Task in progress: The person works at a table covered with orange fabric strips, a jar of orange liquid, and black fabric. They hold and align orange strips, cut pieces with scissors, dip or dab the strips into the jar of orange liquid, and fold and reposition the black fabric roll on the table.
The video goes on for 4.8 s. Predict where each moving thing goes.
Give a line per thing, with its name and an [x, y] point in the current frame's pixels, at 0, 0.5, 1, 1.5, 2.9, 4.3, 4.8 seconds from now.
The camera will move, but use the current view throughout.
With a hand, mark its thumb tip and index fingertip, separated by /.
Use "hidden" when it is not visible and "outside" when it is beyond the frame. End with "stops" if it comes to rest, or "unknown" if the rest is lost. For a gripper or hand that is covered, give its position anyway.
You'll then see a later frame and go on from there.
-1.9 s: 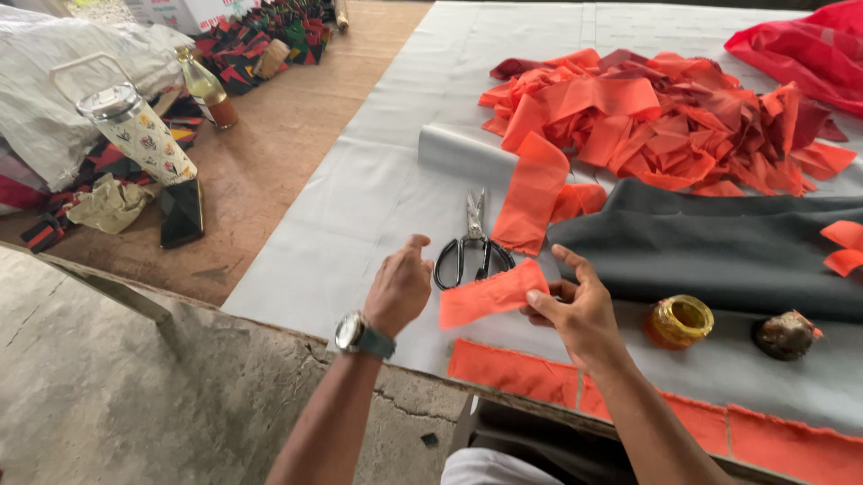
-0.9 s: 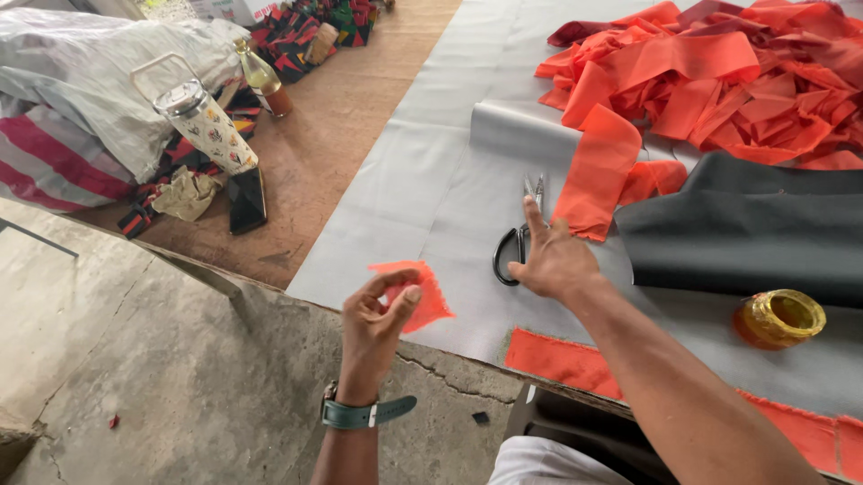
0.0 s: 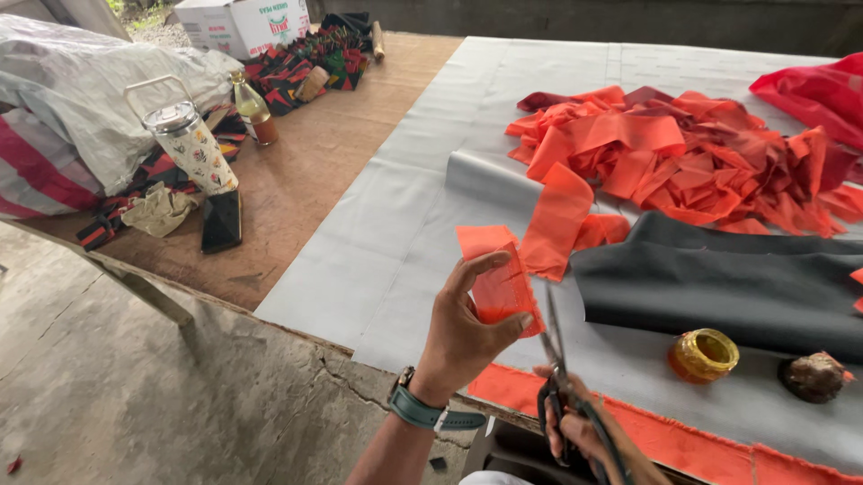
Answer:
short orange fabric strip: [502, 280] [480, 295] [493, 300] [517, 310] [512, 312] [513, 351] [505, 346]
black-handled scissors: [562, 384] [546, 407] [551, 406] [562, 402] [559, 396] [552, 393] [541, 386]
left hand: [528, 318]/[508, 256] [509, 329]/[483, 261] [526, 338]/[499, 267] [550, 365]/[524, 279] [527, 328]/[518, 272] [531, 371]/[513, 295] [522, 364]/[505, 290]
right hand: [574, 418]/[543, 373] [544, 452]/[522, 396] [549, 440]/[528, 412] [552, 446]/[536, 417] [551, 446]/[535, 393] [542, 435]/[537, 374] [523, 418]/[520, 383]

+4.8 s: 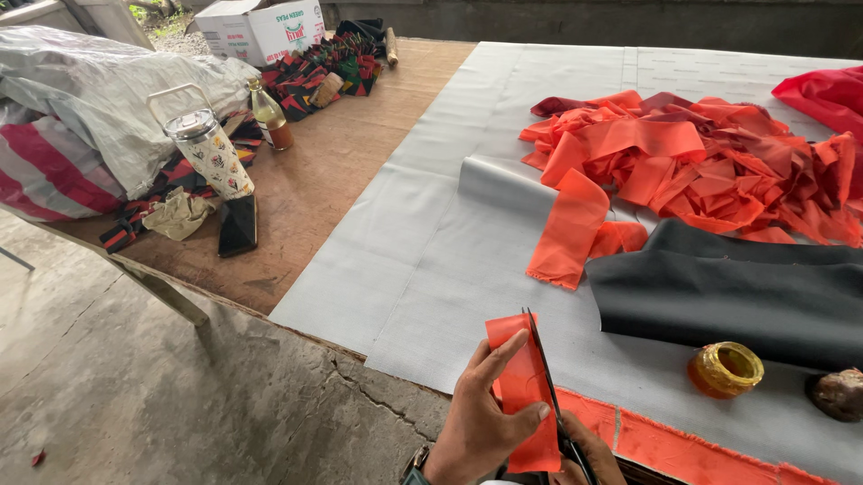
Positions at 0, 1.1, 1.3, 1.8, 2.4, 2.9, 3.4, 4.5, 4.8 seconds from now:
short orange fabric strip: [526, 389] [558, 367] [580, 376] [476, 373] [471, 363] [493, 366] [378, 348] [437, 351] [452, 348]
black-handled scissors: [557, 415] [607, 443] [611, 442] [620, 346] [758, 262] [723, 260] stops
thin orange fabric trimming: hidden hidden hidden [516, 477] [502, 434] [540, 432] hidden outside outside
left hand: [543, 408]/[525, 330] [559, 396]/[555, 318] [600, 409]/[599, 335] [508, 471]/[479, 327] [502, 436]/[476, 325] [550, 420]/[477, 326] [395, 346]/[371, 313] [443, 346]/[426, 314] [419, 326]/[406, 308]
right hand: [539, 451]/[536, 412] outside/[583, 439] outside/[601, 426] [628, 424]/[639, 333] [774, 287]/[785, 213] [622, 415]/[625, 315] [446, 454]/[417, 386] [490, 390]/[510, 328] [483, 366]/[488, 317]

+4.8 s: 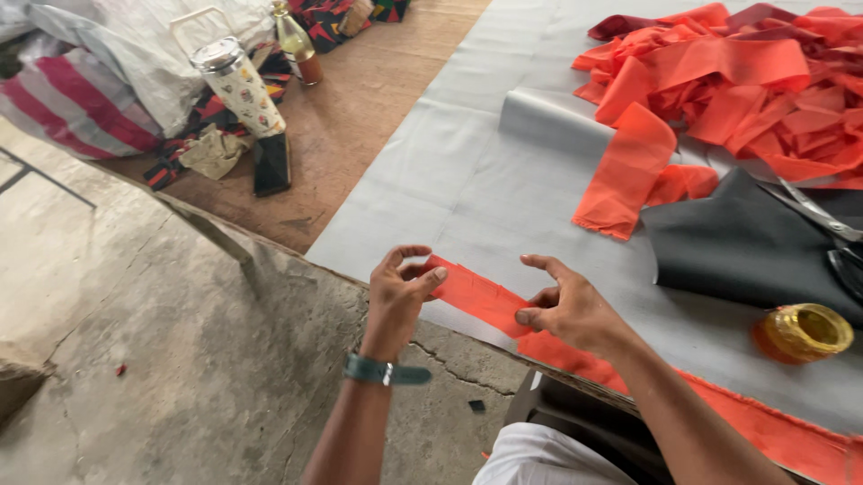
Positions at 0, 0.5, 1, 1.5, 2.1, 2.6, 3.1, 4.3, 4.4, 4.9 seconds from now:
short orange fabric strip: [480, 296] [464, 308] [470, 282] [498, 223] [499, 209] [478, 222] [513, 153] [520, 76] [525, 79] [494, 179]
grey fabric sheet with orange border: [690, 317] [690, 317] [690, 317] [627, 227] [627, 221] [627, 235] [652, 230] [678, 237] stops
left hand: [444, 270]/[430, 250] [424, 285]/[413, 258] [445, 197]/[424, 188] [458, 148]/[451, 147] [473, 137]/[465, 129] [463, 173]/[453, 166] [501, 50]/[474, 66] [544, 23]/[550, 39] [536, 66]/[534, 81] [474, 181]/[472, 173]
right hand: [515, 318]/[524, 263] [502, 321]/[517, 262] [506, 288]/[526, 239] [530, 225]/[552, 187] [527, 207]/[545, 169] [521, 226]/[536, 180] [550, 156]/[563, 121] [546, 79]/[571, 36] [544, 69]/[574, 23] [562, 181]/[592, 105]

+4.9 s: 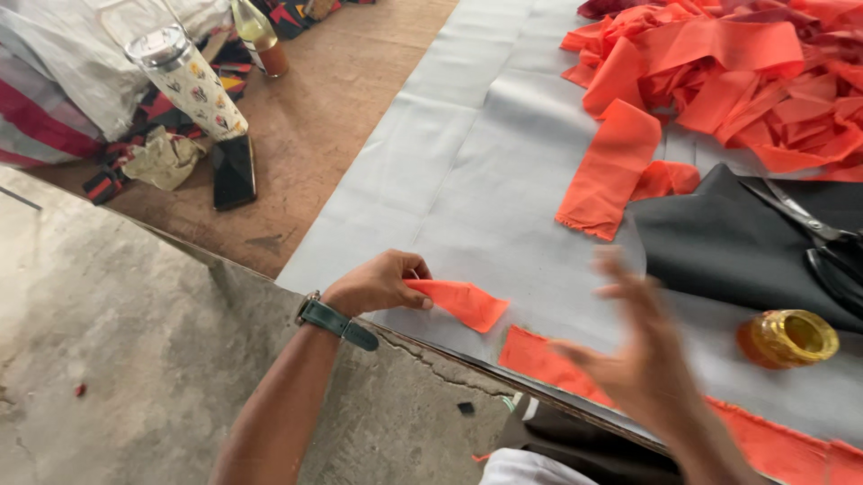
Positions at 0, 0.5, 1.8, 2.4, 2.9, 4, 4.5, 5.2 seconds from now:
short orange fabric strip: [458, 300] [493, 297] [458, 298] [435, 242] [407, 221] [401, 213] [429, 178] [422, 217]
small jar of amber glue: [786, 339] [753, 339] [544, 219] stops
left hand: [430, 306]/[428, 286] [476, 299]/[475, 275] [416, 289]/[409, 261] [397, 249]/[398, 249] [378, 234]/[378, 235] [375, 226]/[375, 226] [424, 173]/[420, 174] [389, 220]/[388, 221]
right hand: [557, 347]/[607, 247] [721, 358]/[829, 284] [542, 324]/[517, 267] [576, 224]/[536, 216] [601, 245]/[561, 229] [488, 353]/[457, 297] [580, 221]/[539, 202] [526, 309]/[486, 234]

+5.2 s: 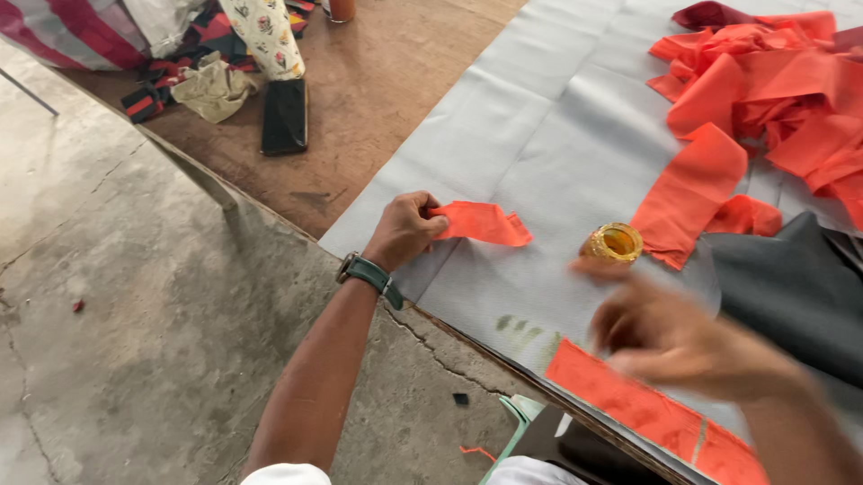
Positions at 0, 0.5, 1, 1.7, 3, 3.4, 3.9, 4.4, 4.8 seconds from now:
left hand: [443, 220]/[441, 220] [438, 215]/[436, 215] [441, 210]/[439, 210] [440, 219]/[436, 216] [443, 224]/[440, 222] [441, 217]/[438, 217] [445, 207]/[443, 208] stops
right hand: [608, 366]/[569, 268] [505, 350]/[465, 281] [489, 314]/[442, 266] [649, 269]/[608, 241] [577, 471]/[538, 363] [528, 423]/[505, 336] [512, 371]/[464, 302] [497, 320]/[443, 280] [492, 298]/[438, 279]

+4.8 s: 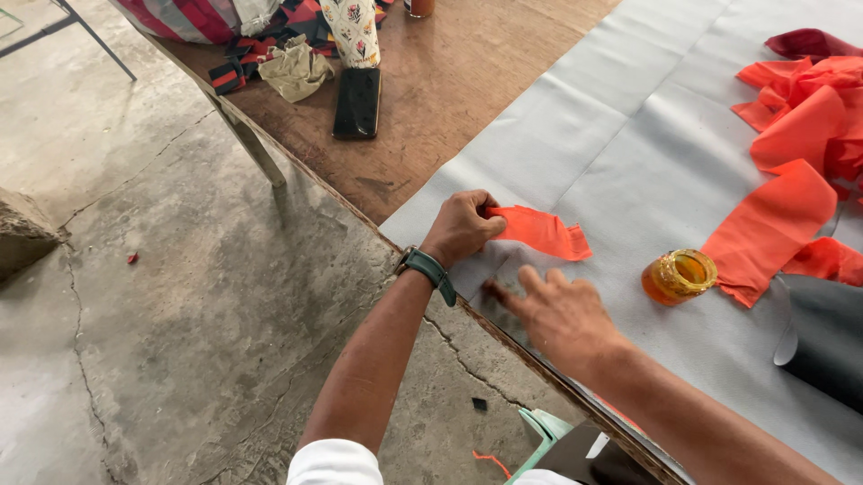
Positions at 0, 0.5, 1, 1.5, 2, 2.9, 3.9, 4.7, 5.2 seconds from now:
grey fabric sheet with orange border: [796, 407] [792, 405] [787, 426] stops
left hand: [502, 219]/[498, 218] [501, 218]/[495, 215] [501, 226]/[497, 226] [505, 229]/[499, 226] [500, 226]/[495, 226] [495, 236]/[492, 233] [495, 223]/[491, 220] stops
right hand: [538, 324]/[482, 295] [565, 337]/[518, 316] [614, 374]/[560, 321] [752, 312]/[703, 286] [791, 343]/[735, 308] [649, 393]/[592, 371] [554, 333]/[498, 312] [727, 340]/[724, 297] [684, 328]/[688, 297]

